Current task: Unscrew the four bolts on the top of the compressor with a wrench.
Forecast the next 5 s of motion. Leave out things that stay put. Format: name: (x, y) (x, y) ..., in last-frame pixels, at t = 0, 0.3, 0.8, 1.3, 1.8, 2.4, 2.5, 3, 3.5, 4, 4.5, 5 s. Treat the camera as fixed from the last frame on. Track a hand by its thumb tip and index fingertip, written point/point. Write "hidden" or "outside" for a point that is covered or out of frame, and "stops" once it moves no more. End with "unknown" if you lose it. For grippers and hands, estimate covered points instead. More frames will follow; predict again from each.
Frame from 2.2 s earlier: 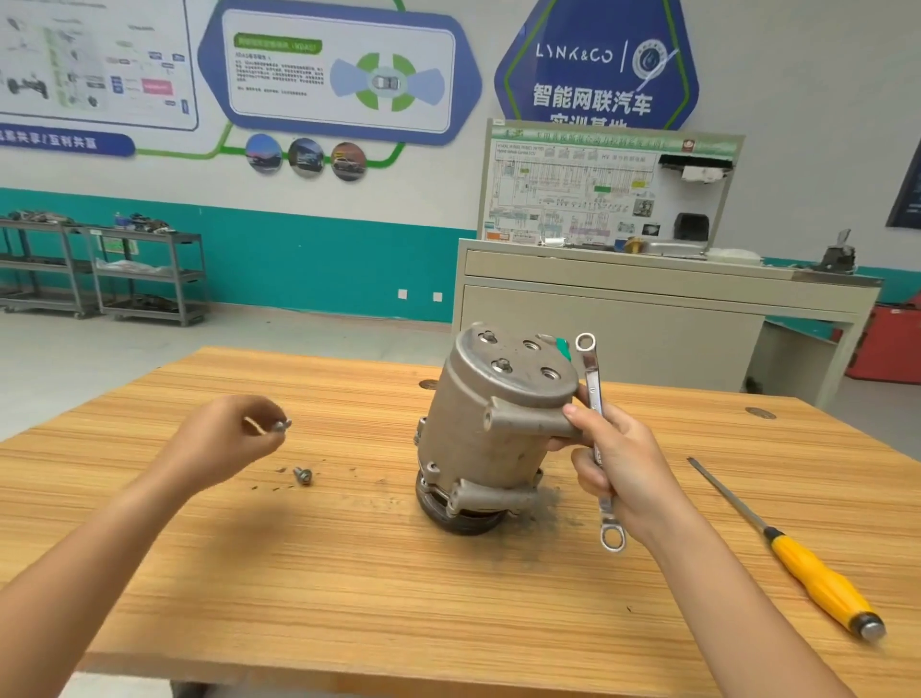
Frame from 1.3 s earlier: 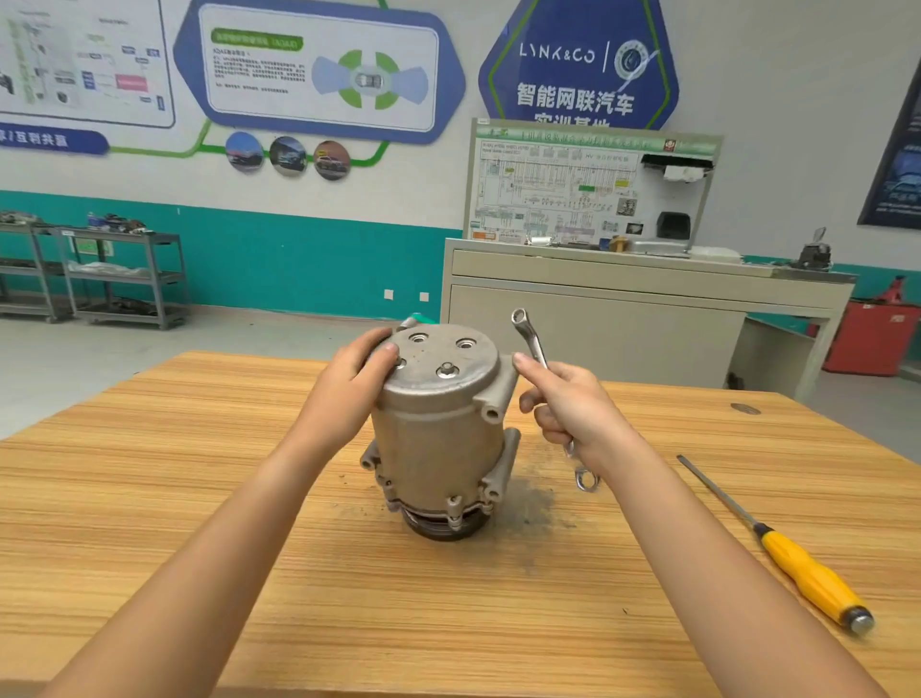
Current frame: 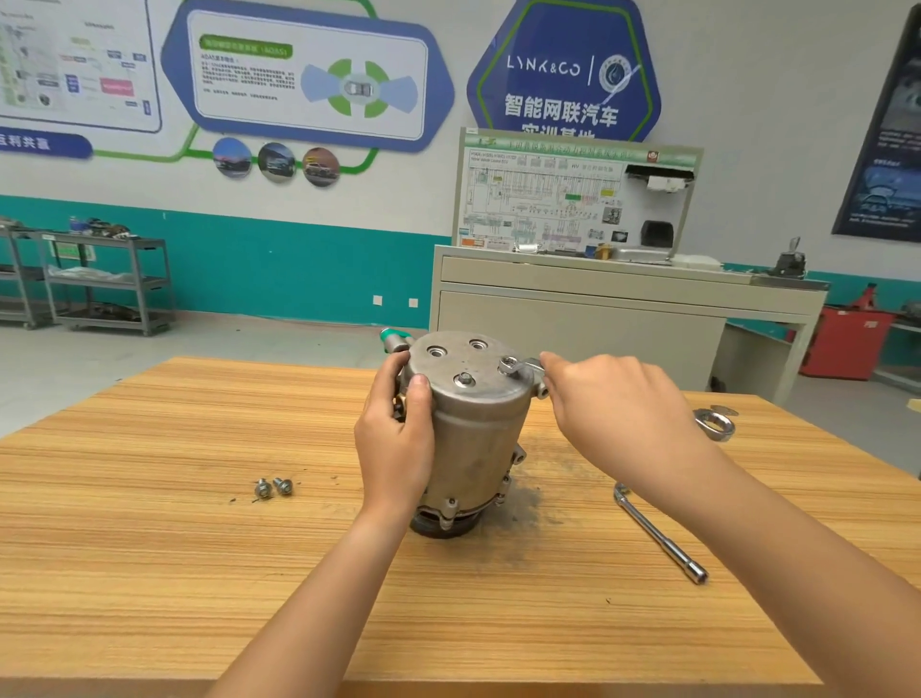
silver double-ended ring wrench: (610, 391) (617, 394) (513, 324) (609, 404) (618, 389) (612, 390) (612, 399) (616, 385) (613, 396) (614, 397) (614, 399) (607, 388)
right hand: (560, 369)/(542, 351) (576, 397)/(563, 353) (517, 330)/(506, 314) (571, 389)/(564, 368) (599, 374)/(567, 360) (596, 383)/(559, 356) (592, 391)/(548, 341) (598, 373)/(547, 347) (586, 382)/(534, 333) (574, 387)/(541, 351) (558, 377)/(530, 336) (565, 381)/(541, 340)

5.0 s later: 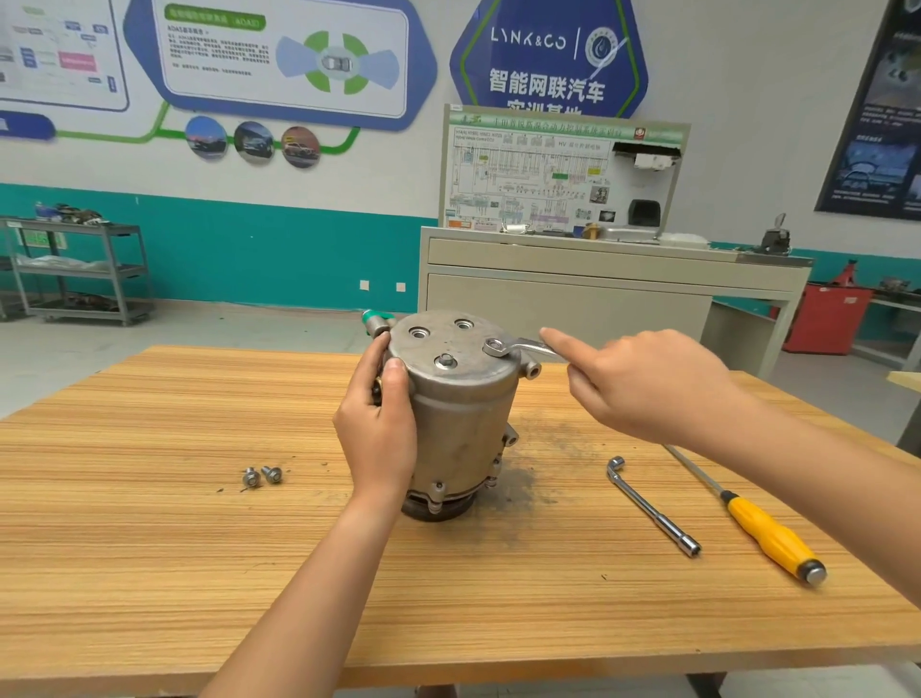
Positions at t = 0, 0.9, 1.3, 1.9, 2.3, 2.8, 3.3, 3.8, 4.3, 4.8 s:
grey metal compressor: (453, 413) (460, 414) (461, 415) (465, 413) (469, 413) (471, 414) (462, 413) (458, 411) (459, 413) (473, 415)
silver double-ended ring wrench: (604, 366) (609, 358) (607, 373) (600, 372) (609, 369) (594, 377) (614, 361) (496, 303) (609, 369) (604, 384)
short silver bolt: (495, 347) (502, 349) (502, 349) (506, 347) (511, 344) (512, 342) (507, 345) (504, 353) (502, 350) (516, 348)
left hand: (389, 362)/(387, 330) (397, 352)/(401, 324) (405, 356)/(401, 325) (413, 354)/(404, 326) (420, 355)/(410, 323) (425, 354)/(412, 323) (407, 354)/(403, 325) (397, 346)/(408, 319) (399, 355)/(402, 325) (425, 348)/(420, 319)
right hand: (561, 359)/(536, 318) (588, 356)/(554, 302) (593, 365)/(551, 320) (575, 363)/(529, 319) (583, 360)/(544, 336) (571, 371)/(527, 306) (594, 372)/(568, 334) (497, 298)/(489, 287) (594, 365)/(588, 358) (592, 382)/(560, 337)

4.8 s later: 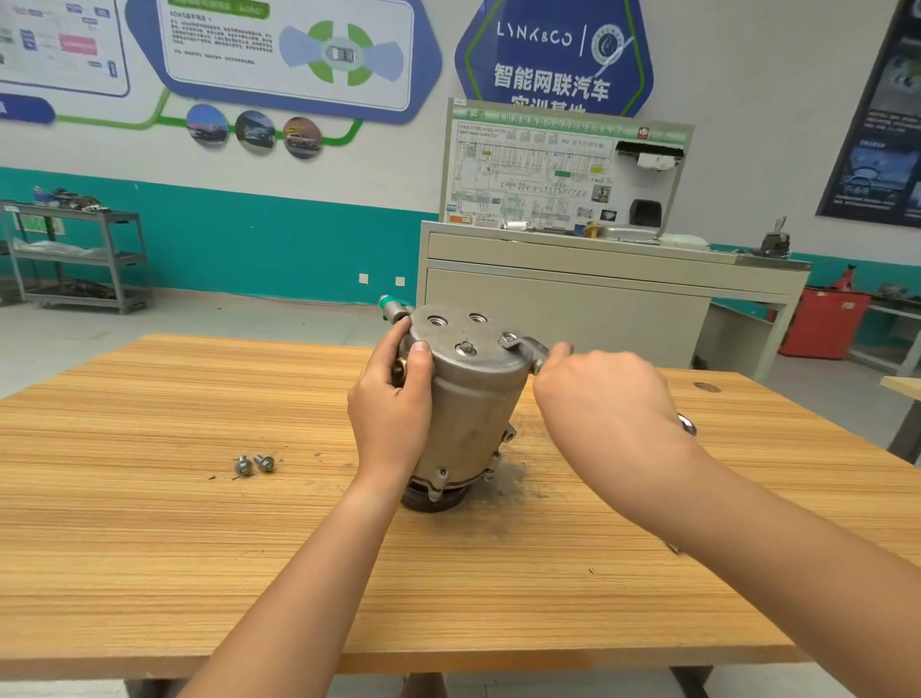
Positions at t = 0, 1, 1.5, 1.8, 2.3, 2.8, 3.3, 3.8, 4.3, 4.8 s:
grey metal compressor: (463, 407) (458, 405) (456, 405) (456, 405) (448, 403) stops
silver double-ended ring wrench: (594, 379) (595, 302) (604, 381) (597, 389) (532, 305) (601, 234) (594, 377) (598, 344) (560, 270) (590, 381)
short silver bolt: (508, 341) (504, 345) (504, 345) (505, 341) (499, 347) (489, 347) (492, 344) stops
left hand: (416, 339)/(413, 311) (400, 333)/(409, 307) (399, 336)/(405, 308) (398, 337)/(407, 310) (391, 328)/(407, 303) (384, 334)/(399, 305) (382, 338)/(393, 306) (386, 338)/(394, 308) (378, 341)/(391, 311) (389, 351)/(387, 321)
right hand: (582, 377)/(552, 331) (571, 287)/(571, 291) (597, 377)/(558, 318) (595, 394)/(546, 313) (542, 308)/(533, 287) (593, 253)/(583, 236) (596, 372)/(559, 326) (588, 344)/(584, 328) (540, 244)/(534, 238) (574, 368)/(546, 316)

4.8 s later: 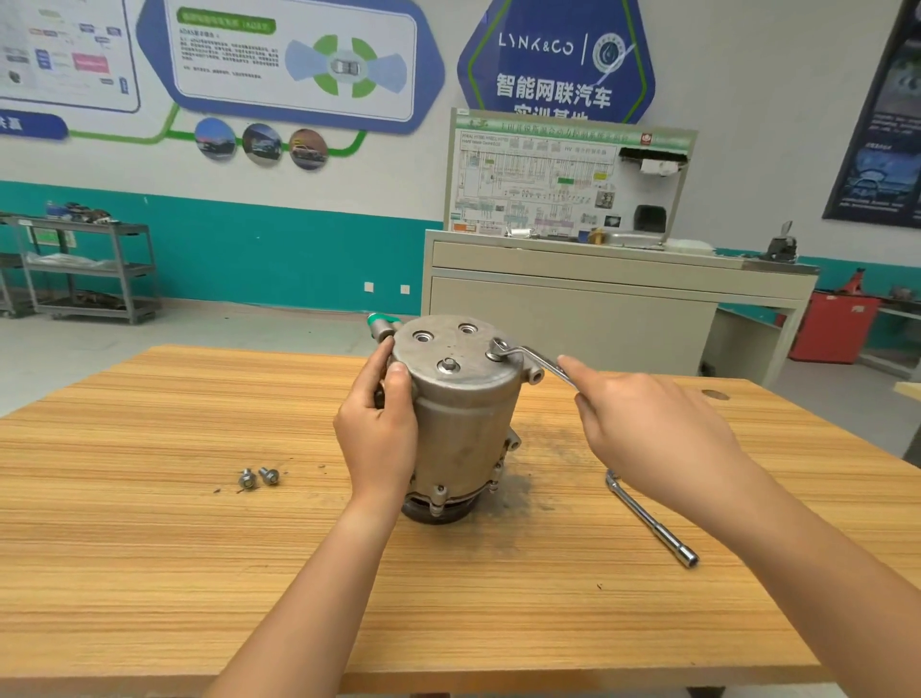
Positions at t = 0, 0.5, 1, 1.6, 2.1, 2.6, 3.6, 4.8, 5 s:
silver double-ended ring wrench: (596, 394) (606, 379) (480, 299) (604, 386) (602, 386) (504, 303) (604, 379) (605, 386) (606, 393)
left hand: (393, 364)/(391, 334) (390, 361)/(392, 330) (384, 365)/(389, 333) (393, 368)/(391, 337) (398, 363)/(399, 333) (398, 356)/(406, 324) (390, 364)/(394, 332) (405, 353)/(412, 325) (399, 357)/(405, 327)
right hand: (579, 381)/(550, 328) (621, 392)/(587, 343) (477, 290)/(464, 271) (593, 381)/(564, 330) (643, 394)/(600, 355) (502, 292)/(486, 270) (592, 375)/(541, 313) (604, 427)/(591, 375) (603, 385)/(568, 329)

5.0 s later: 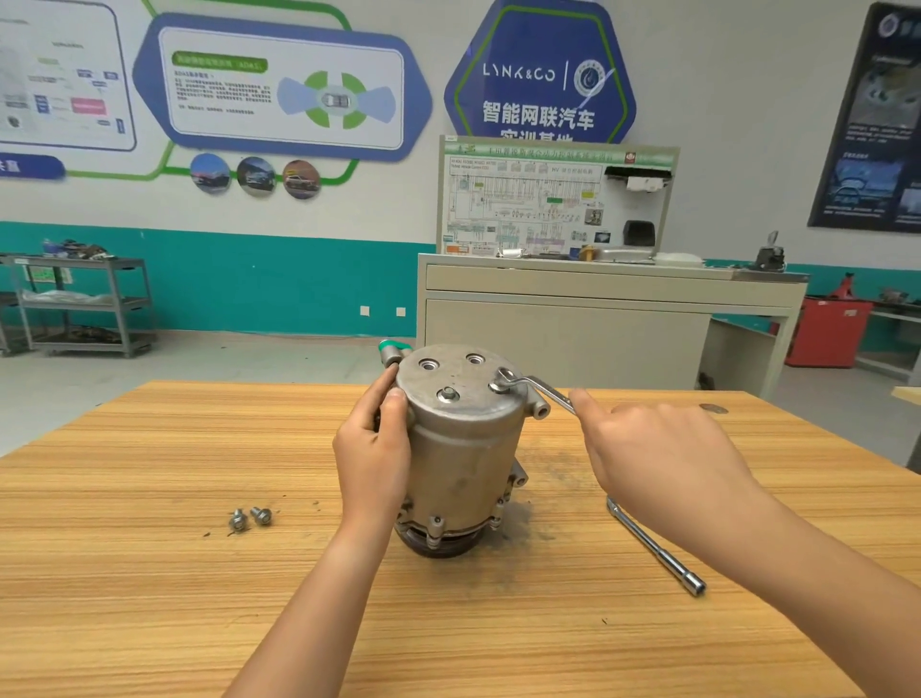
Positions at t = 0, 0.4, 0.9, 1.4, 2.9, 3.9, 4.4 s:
silver double-ended ring wrench: (599, 420) (600, 418) (603, 404) (513, 325) (601, 404) (544, 341) (604, 249)
left hand: (389, 391)/(395, 360) (391, 390)/(398, 361) (385, 390)/(392, 360) (402, 383)/(407, 352) (438, 400)/(411, 369) (388, 383)/(402, 353) (380, 374)/(406, 356)
right hand: (595, 413)/(557, 356) (608, 412)/(568, 405) (641, 427)/(598, 380) (511, 310)/(495, 286) (580, 401)/(549, 340) (550, 346)/(537, 323) (585, 265)/(577, 243)

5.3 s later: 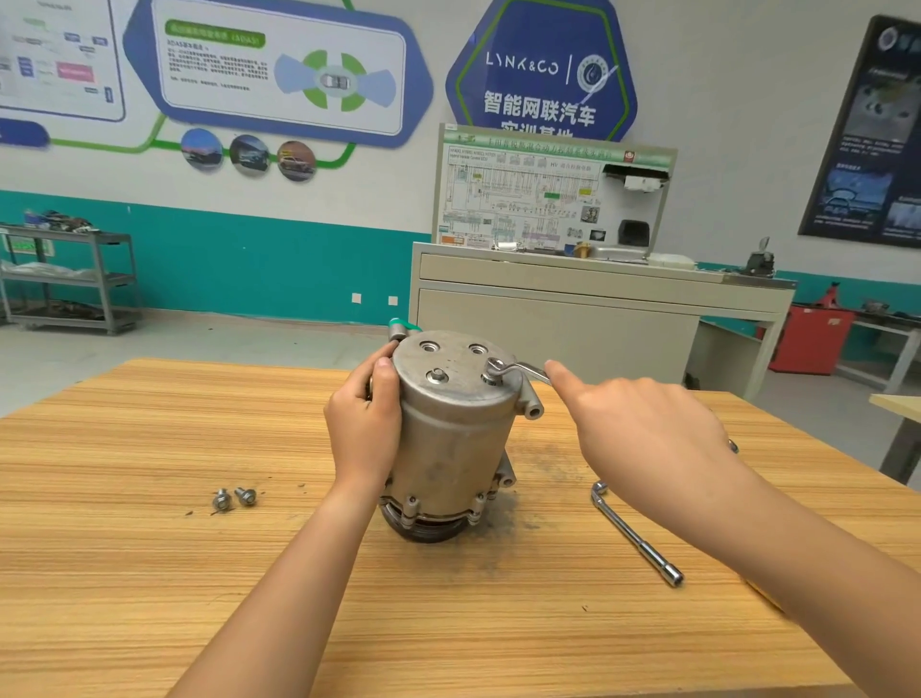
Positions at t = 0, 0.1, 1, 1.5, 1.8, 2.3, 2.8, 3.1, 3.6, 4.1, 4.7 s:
silver double-ended ring wrench: (607, 403) (608, 400) (491, 323) (571, 356) (599, 397) (604, 405) (500, 322) (571, 316) (605, 405) (597, 374) (621, 253)
right hand: (609, 398)/(540, 330) (607, 393)/(539, 329) (487, 320)/(476, 300) (560, 353)/(542, 324) (596, 391)/(553, 344) (616, 437)/(588, 387) (505, 321)/(499, 310) (555, 322)/(542, 287) (603, 399)/(547, 336) (579, 380)/(580, 362) (598, 260)/(585, 251)

